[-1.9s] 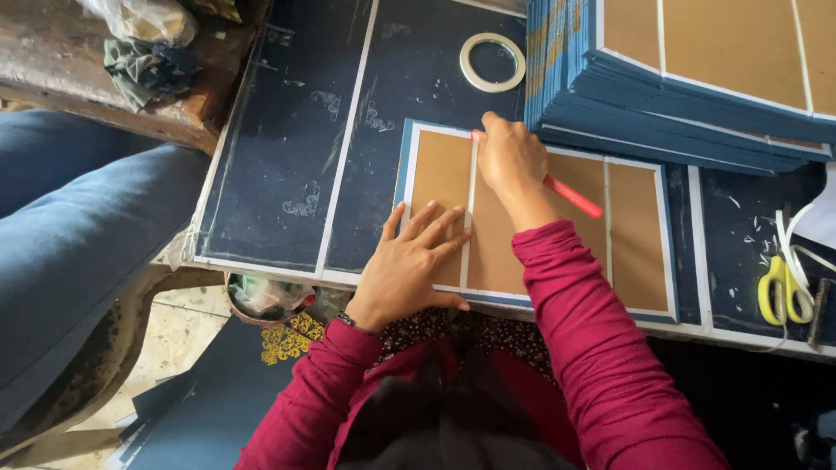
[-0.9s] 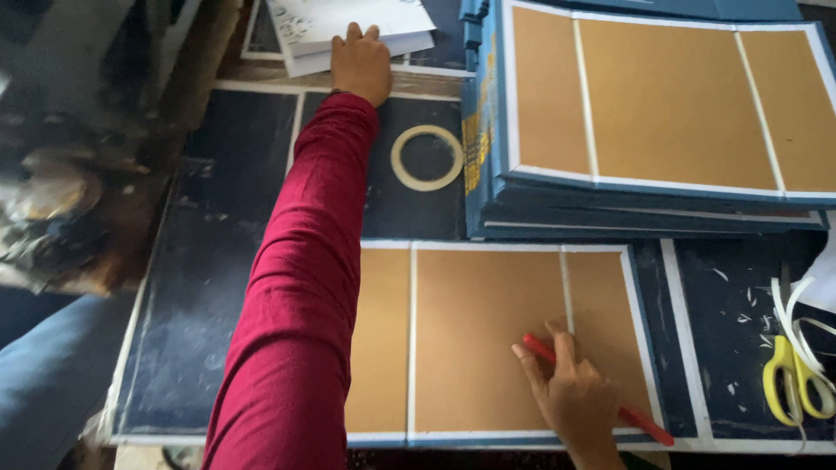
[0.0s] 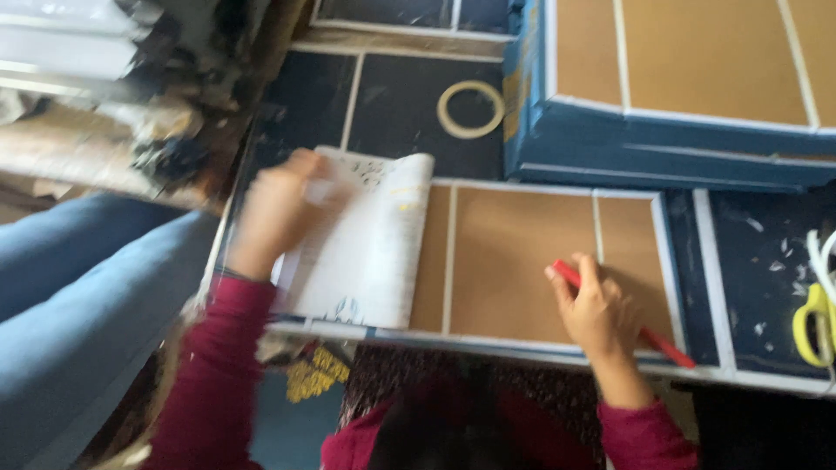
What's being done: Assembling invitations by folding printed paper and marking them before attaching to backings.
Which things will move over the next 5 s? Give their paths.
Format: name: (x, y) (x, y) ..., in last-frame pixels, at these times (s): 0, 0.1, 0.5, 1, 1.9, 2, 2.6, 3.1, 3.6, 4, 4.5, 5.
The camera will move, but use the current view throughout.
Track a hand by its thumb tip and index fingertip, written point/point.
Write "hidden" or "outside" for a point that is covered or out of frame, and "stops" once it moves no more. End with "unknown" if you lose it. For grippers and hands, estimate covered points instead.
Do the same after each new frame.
red pen-like creasing tool: (622, 313) (622, 316) (573, 322) (498, 400) hidden hidden hidden (733, 395) (734, 382) (731, 383) (713, 398) (701, 403)
printed white invitation sheet: (359, 239) (351, 240) (349, 271) (502, 330) (634, 444) (600, 384) (520, 274) (539, 255) (507, 258) (508, 253) (510, 280) (511, 274)
left hand: (341, 195)/(331, 180) (404, 257)/(382, 213) (377, 310)/(367, 218) (453, 457)/(433, 329) (495, 351)/(484, 347) (449, 328)/(438, 329) (374, 315)/(367, 316) (371, 313)/(365, 315) (362, 306)/(355, 309) (362, 306)/(353, 308) (361, 322)/(347, 302) (563, 289)/(550, 219)
right hand: (548, 274)/(573, 258) (549, 273)/(573, 258) (535, 312)/(549, 303) (475, 359)/(483, 354) (587, 272)/(591, 274) (652, 284)/(657, 288) unknown

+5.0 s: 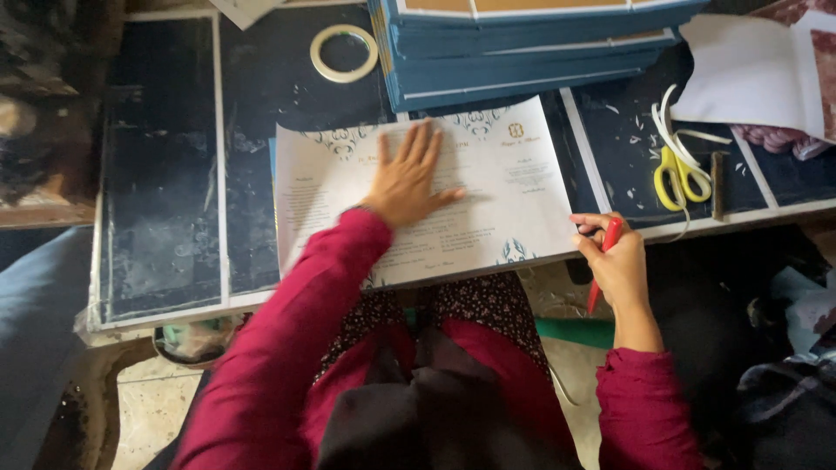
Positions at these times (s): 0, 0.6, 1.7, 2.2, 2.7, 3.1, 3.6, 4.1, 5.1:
red pen-like creasing tool: (602, 265) (605, 261) (539, 322) (504, 218) (495, 186) (536, 322) (525, 292) (549, 202) (464, 282)
left hand: (469, 198)/(443, 138) (494, 270)/(484, 202) (496, 261)/(481, 193) (497, 261)/(478, 192) (495, 261)/(477, 190) (496, 262)/(475, 191) (494, 262)/(476, 191) (497, 254)/(475, 188) (318, 206)/(304, 210)
right hand: (577, 237)/(578, 217) (581, 224)/(580, 224) (512, 264)/(511, 242) (482, 169)/(481, 158) (476, 137)/(473, 125) (512, 264)/(507, 240) (499, 233)/(495, 207) (546, 157)/(545, 141) (442, 237)/(440, 216)

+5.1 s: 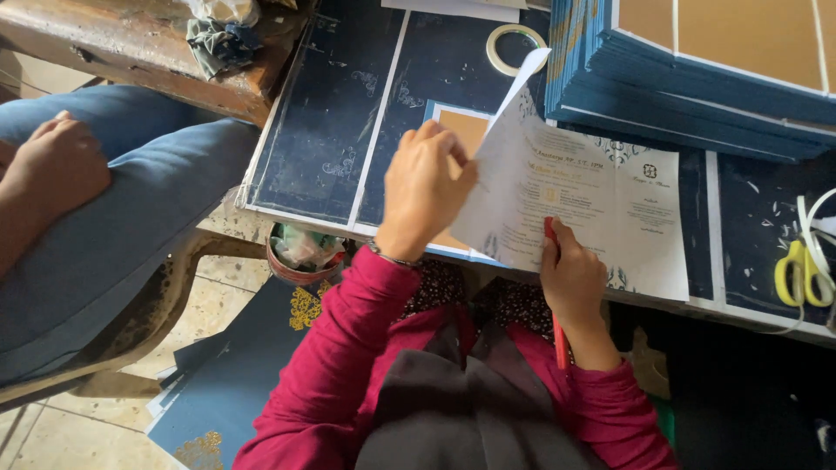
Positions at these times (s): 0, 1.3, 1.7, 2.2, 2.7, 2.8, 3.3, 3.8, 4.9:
red pen-like creasing tool: (555, 292) (481, 228) (469, 296) (469, 324) hidden hidden hidden (729, 273) (687, 265)
printed white invitation sheet: (555, 196) (540, 194) (541, 188) (546, 192) (548, 200) (544, 196) stops
left hand: (466, 173)/(453, 172) (414, 190)/(403, 193) (412, 187)/(401, 193) (410, 188)/(403, 195) (410, 190)/(402, 195) (411, 192)/(402, 195) (402, 191)/(400, 194) (404, 190)/(405, 197) (405, 192)/(405, 179)
right hand: (551, 244)/(554, 225) (479, 177)/(482, 171) (469, 235)/(470, 226) (464, 262)/(472, 236) (543, 150)/(541, 138) (627, 174)/(624, 163) (582, 261)/(568, 223) (685, 237)/(674, 223) (649, 243)/(638, 234)

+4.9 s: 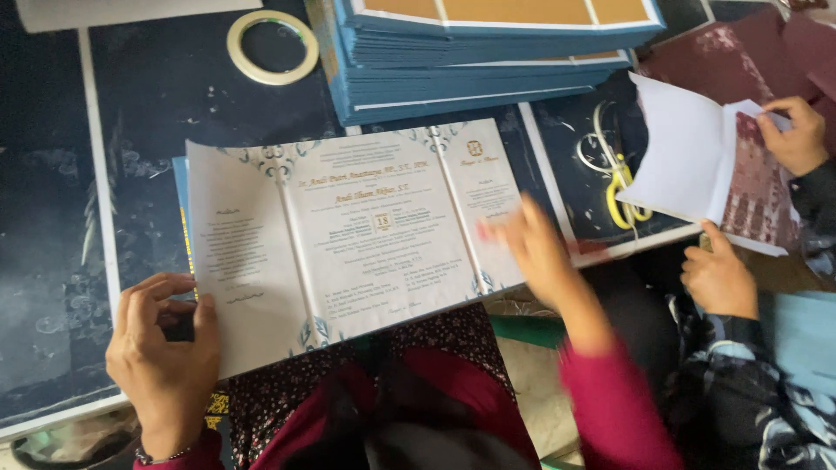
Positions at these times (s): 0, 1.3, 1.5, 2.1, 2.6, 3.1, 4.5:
red pen-like creasing tool: (542, 240) (459, 263) (450, 245) (379, 258) (379, 314) (326, 267) (308, 256)
left hand: (199, 303)/(188, 291) (211, 302)/(190, 295) (213, 297)/(192, 295) (213, 296)/(184, 291) (209, 297)/(185, 293) (208, 299)/(184, 297) (174, 303)/(153, 292)
right hand: (503, 229)/(490, 222) (410, 258)/(413, 241) (407, 242)/(407, 249) (326, 258)/(334, 270) (323, 325)/(320, 329) (264, 264)/(269, 275) (242, 271)/(246, 260)

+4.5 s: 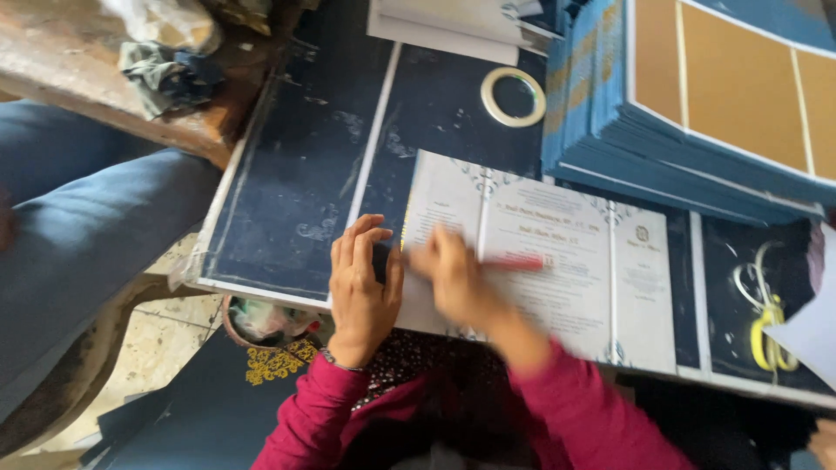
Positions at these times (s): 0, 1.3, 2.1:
red pen-like creasing tool: (475, 261) (614, 259) hidden
left hand: (396, 252)/(391, 237) (407, 260)/(409, 255) (443, 245)/(442, 220)
right hand: (420, 250)/(425, 243) (620, 220)/(619, 209) (406, 338)/(396, 334)

